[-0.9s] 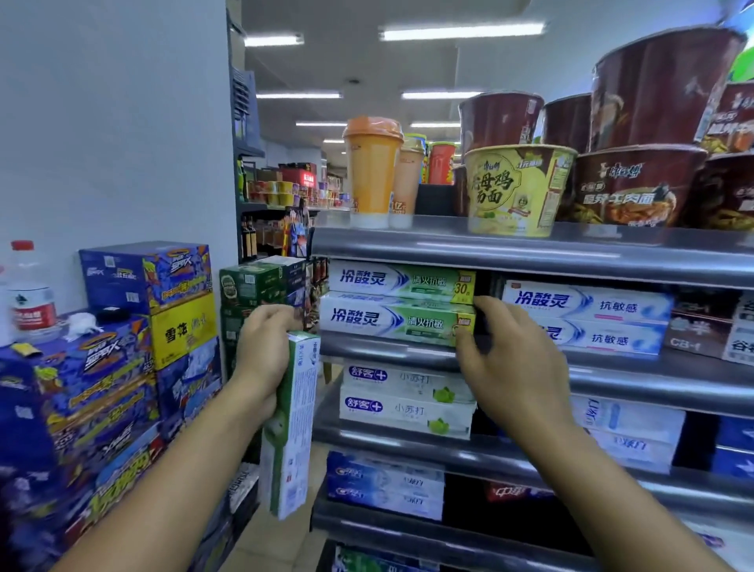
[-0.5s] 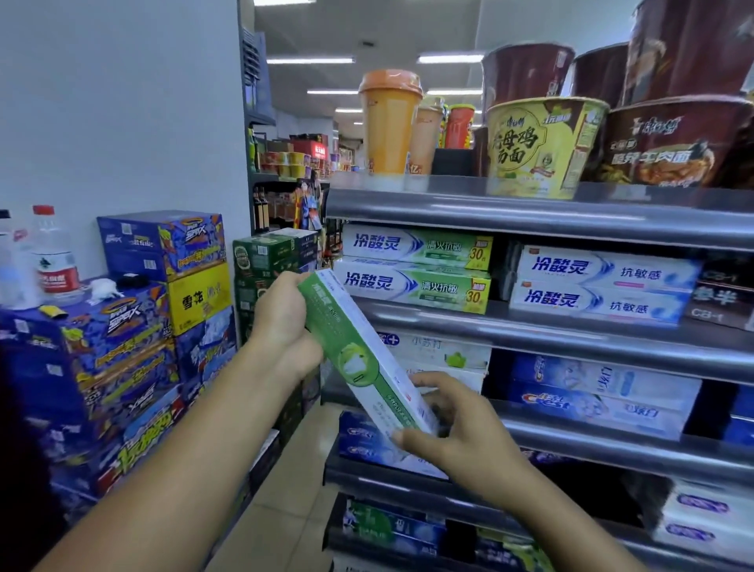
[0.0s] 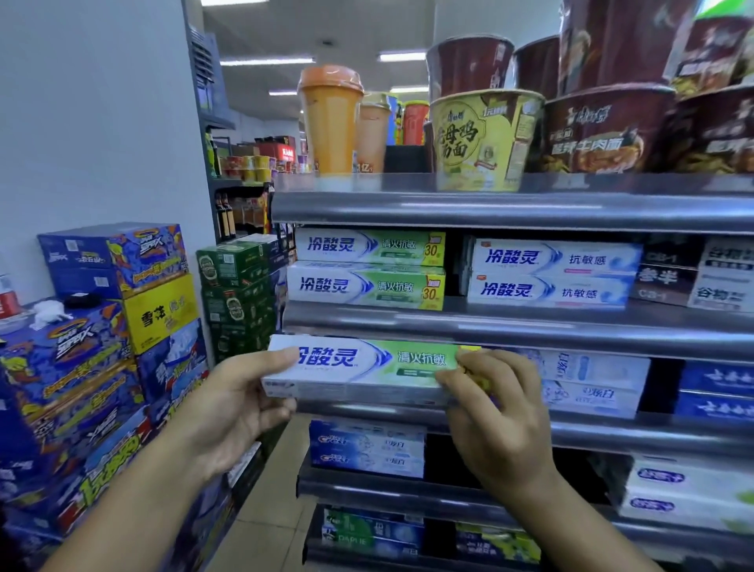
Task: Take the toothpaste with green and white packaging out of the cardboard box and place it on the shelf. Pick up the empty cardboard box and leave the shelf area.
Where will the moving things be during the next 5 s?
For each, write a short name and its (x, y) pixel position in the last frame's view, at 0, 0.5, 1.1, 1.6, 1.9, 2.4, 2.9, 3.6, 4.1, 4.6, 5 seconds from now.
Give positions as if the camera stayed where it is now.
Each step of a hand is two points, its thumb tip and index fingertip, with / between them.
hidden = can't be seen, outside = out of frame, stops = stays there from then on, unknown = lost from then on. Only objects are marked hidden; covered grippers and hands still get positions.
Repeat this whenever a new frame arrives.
green and white toothpaste box: (375, 368) (371, 300) (364, 251) (371, 253) hidden hidden hidden hidden hidden hidden hidden
left hand: (306, 365)/(308, 366) (288, 302)/(284, 294) (305, 248)/(294, 250) (306, 388)/(298, 376) outside outside outside outside outside outside outside
right hand: (458, 372)/(452, 367) (443, 323)/(466, 297) (422, 264)/(430, 260) (473, 390)/(486, 359) outside outside outside unknown

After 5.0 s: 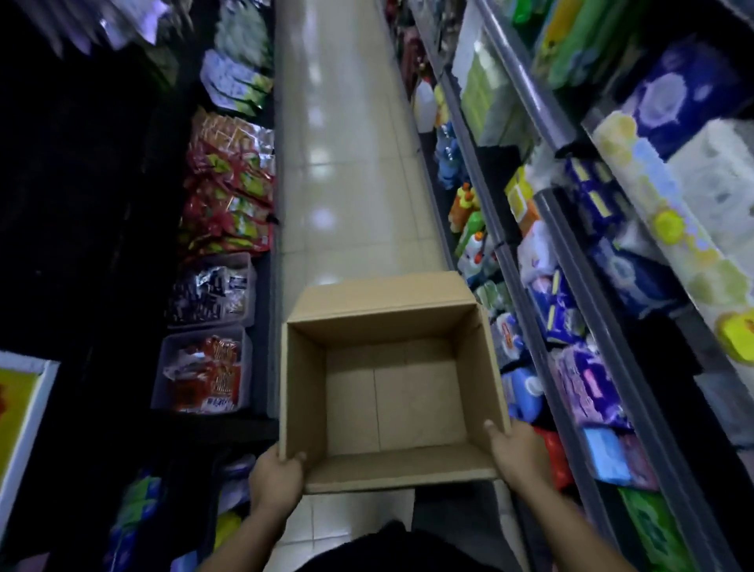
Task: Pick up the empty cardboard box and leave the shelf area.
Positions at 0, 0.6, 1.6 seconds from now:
open cardboard box: (391, 389) (364, 158) (342, 156)
left hand: (302, 459)/(304, 456) (310, 215)/(305, 221) (315, 184)/(314, 187)
right hand: (485, 426)/(494, 437) (430, 170)/(436, 184) (382, 166)/(384, 170)

